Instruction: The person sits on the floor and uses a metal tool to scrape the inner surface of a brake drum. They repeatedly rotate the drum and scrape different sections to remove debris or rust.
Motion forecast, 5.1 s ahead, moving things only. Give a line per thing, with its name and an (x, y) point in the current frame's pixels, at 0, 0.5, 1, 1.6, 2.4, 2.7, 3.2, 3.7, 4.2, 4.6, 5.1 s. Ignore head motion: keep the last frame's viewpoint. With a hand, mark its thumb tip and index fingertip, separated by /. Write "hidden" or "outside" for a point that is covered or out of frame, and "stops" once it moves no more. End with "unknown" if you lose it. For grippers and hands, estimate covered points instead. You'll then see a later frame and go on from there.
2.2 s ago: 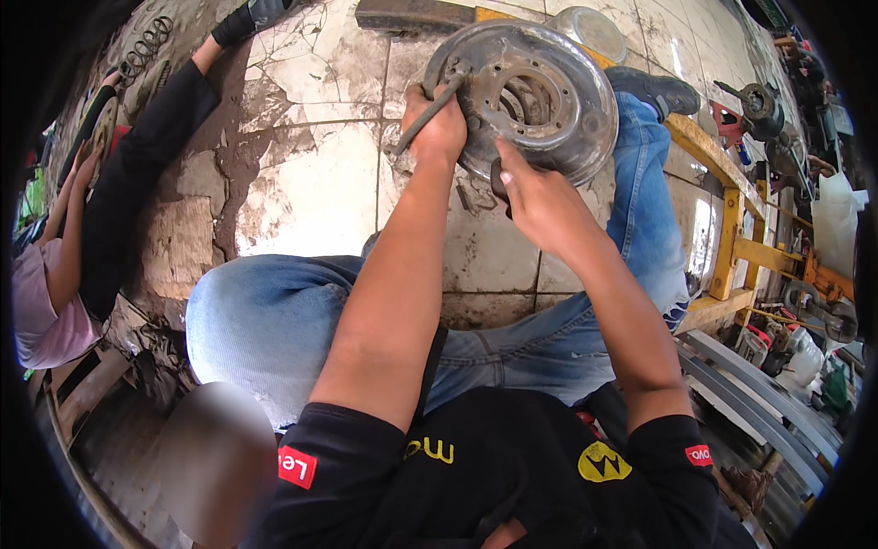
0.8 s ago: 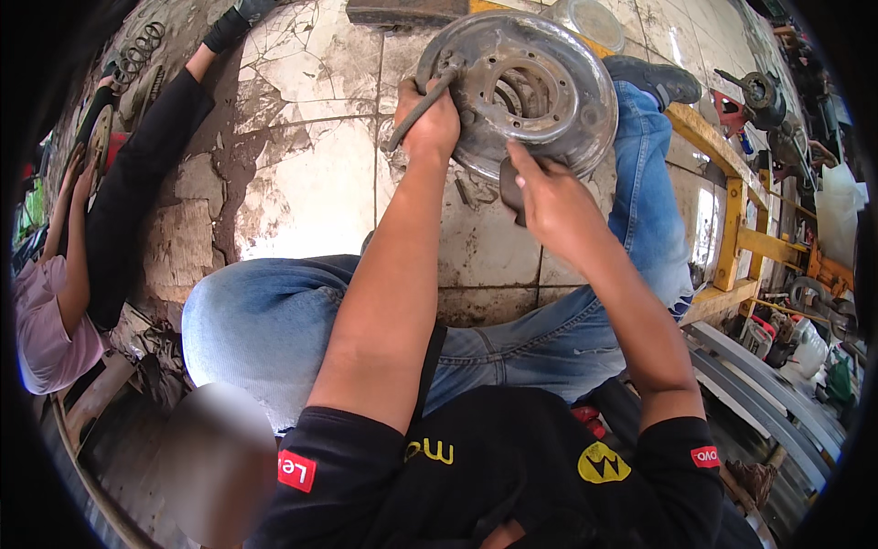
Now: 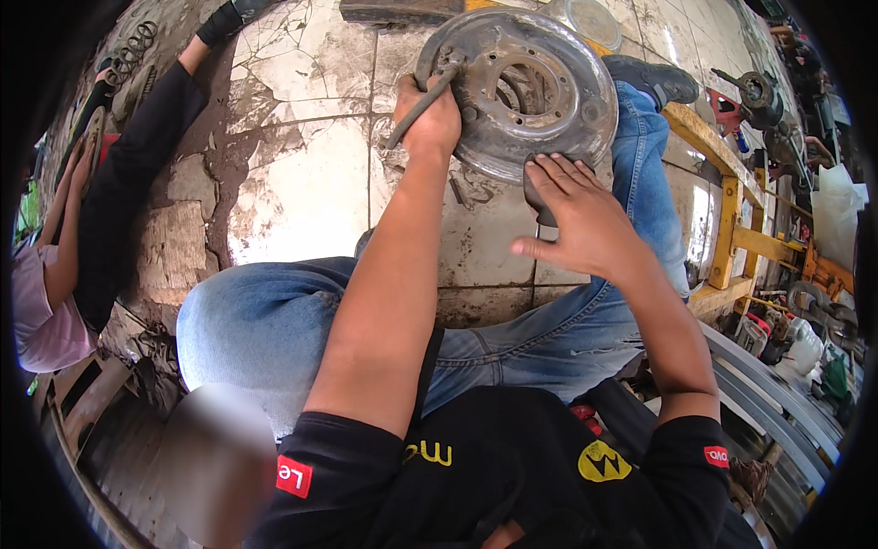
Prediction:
round metal brake backing plate with cable: (519, 92) (517, 92) (518, 92) (521, 93) (521, 91) (524, 94) (525, 93) (523, 91) (525, 90) (497, 85) (463, 69)
dark piece of sandpaper: (534, 192) (525, 181) (525, 178) (527, 194) (588, 141) (542, 186) (531, 190) (521, 183) (519, 175) (524, 146) (500, 133)
left hand: (439, 74)/(424, 88) (438, 75)/(420, 86) (438, 75)/(420, 86) (442, 74)/(425, 86) (441, 74)/(427, 87) (443, 76)/(427, 88) (444, 74)/(429, 85) (444, 73)/(428, 84) (441, 75)/(428, 86) (406, 82)/(398, 86) (382, 76)/(369, 90)
right hand: (523, 229)/(539, 165) (524, 221)/(531, 163) (524, 223)/(532, 159) (531, 232)/(535, 167) (581, 186)/(568, 142) (547, 224)/(544, 160) (531, 225)/(537, 164) (522, 220)/(528, 163) (526, 197)/(522, 152) (517, 180)/(499, 146) (488, 160)/(477, 128)

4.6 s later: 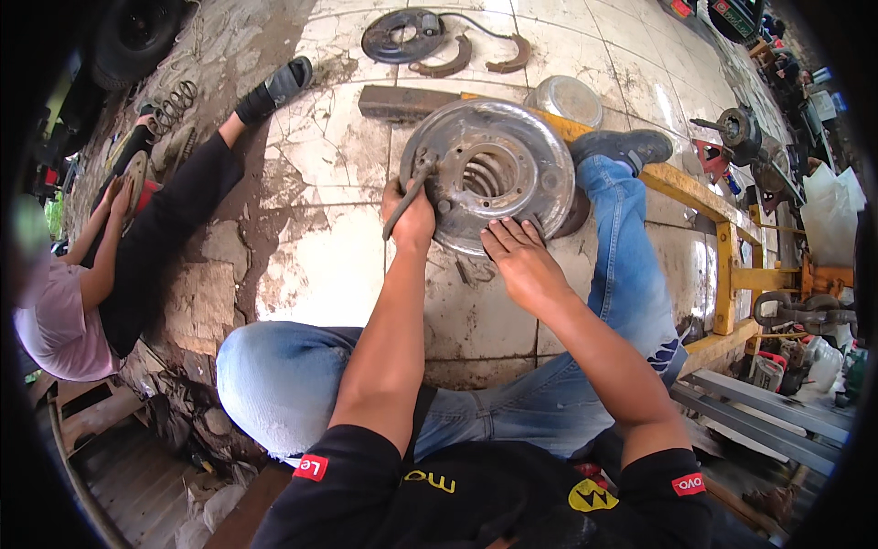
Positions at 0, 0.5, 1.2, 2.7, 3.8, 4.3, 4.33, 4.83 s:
round metal brake backing plate with cable: (488, 176) (460, 164) (467, 161) stops
dark piece of sandpaper: (510, 228) (489, 219) (490, 218) (494, 221) (484, 225) stops
left hand: (413, 177)/(408, 180) (394, 172)/(383, 183) (407, 165)/(394, 178) (409, 170)/(396, 180) stops
right hand: (506, 258)/(489, 230) (480, 242)/(470, 215) (482, 243)/(473, 216) (483, 259)/(479, 220) (473, 264)/(469, 221) (472, 253)/(467, 221) (474, 249)/(469, 220) (471, 262)/(475, 225)

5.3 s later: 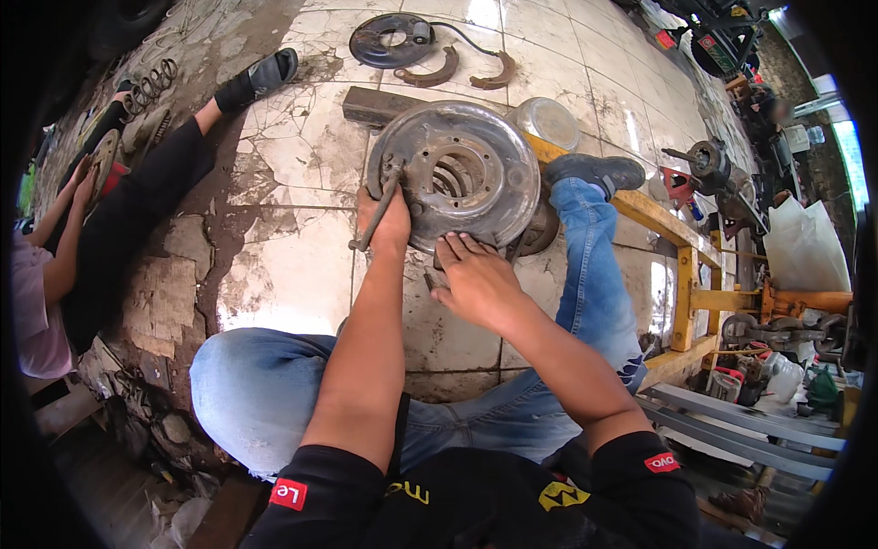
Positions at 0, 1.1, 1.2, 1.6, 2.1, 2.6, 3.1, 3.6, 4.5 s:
dark piece of sandpaper: (457, 247) (456, 243) (457, 243) (462, 237) (470, 238) (472, 236) (471, 236) (470, 234) (469, 242)
right hand: (439, 285)/(448, 237) (448, 265)/(444, 237) (447, 267)/(446, 237) (439, 284)/(449, 233) (450, 276)/(457, 238) (453, 276)/(455, 237) (454, 275)/(456, 236) (455, 274)/(452, 236) (466, 264)/(457, 237)

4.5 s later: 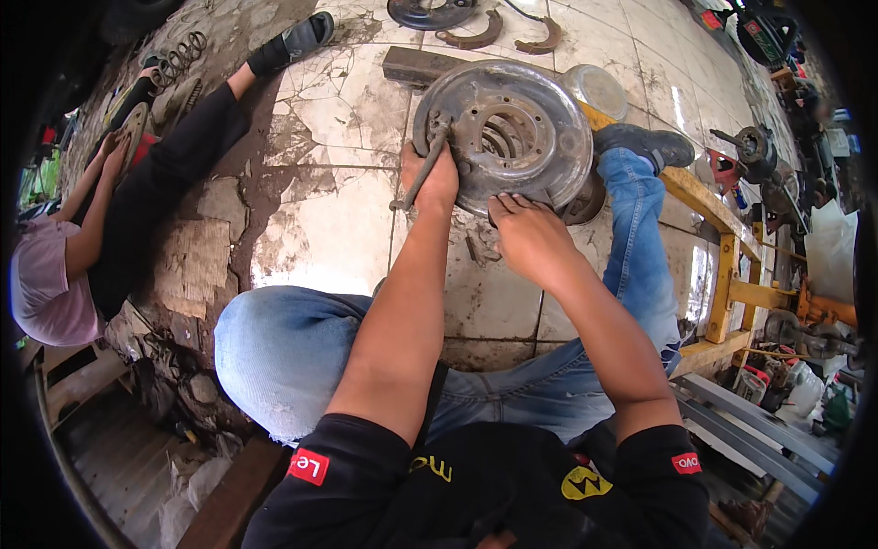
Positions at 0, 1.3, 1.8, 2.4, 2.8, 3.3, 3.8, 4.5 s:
right hand: (509, 227)/(500, 199) (491, 237)/(506, 204) stops

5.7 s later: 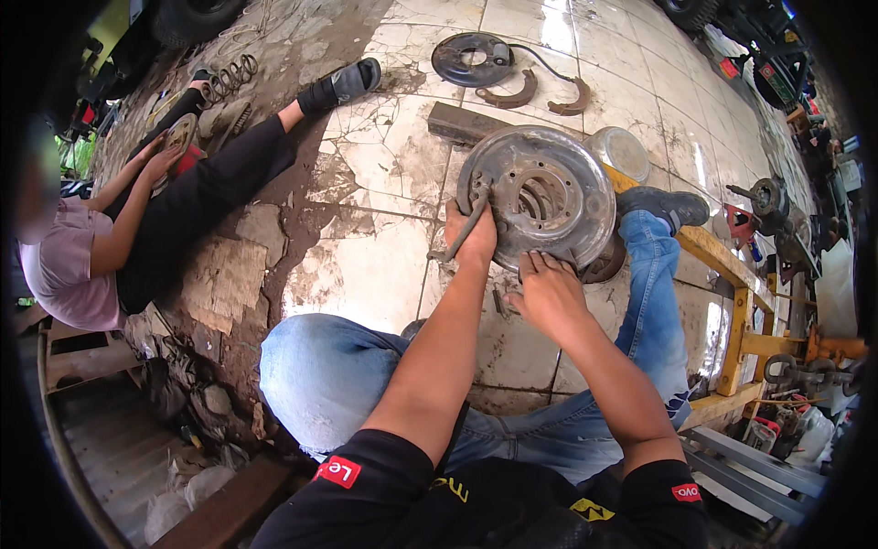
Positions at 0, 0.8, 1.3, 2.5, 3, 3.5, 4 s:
right hand: (511, 292)/(529, 258) (514, 294)/(528, 259) (510, 293)/(524, 257) (512, 293)/(526, 256) (513, 293)/(528, 257) (520, 300)/(530, 257) (533, 297)/(534, 253)

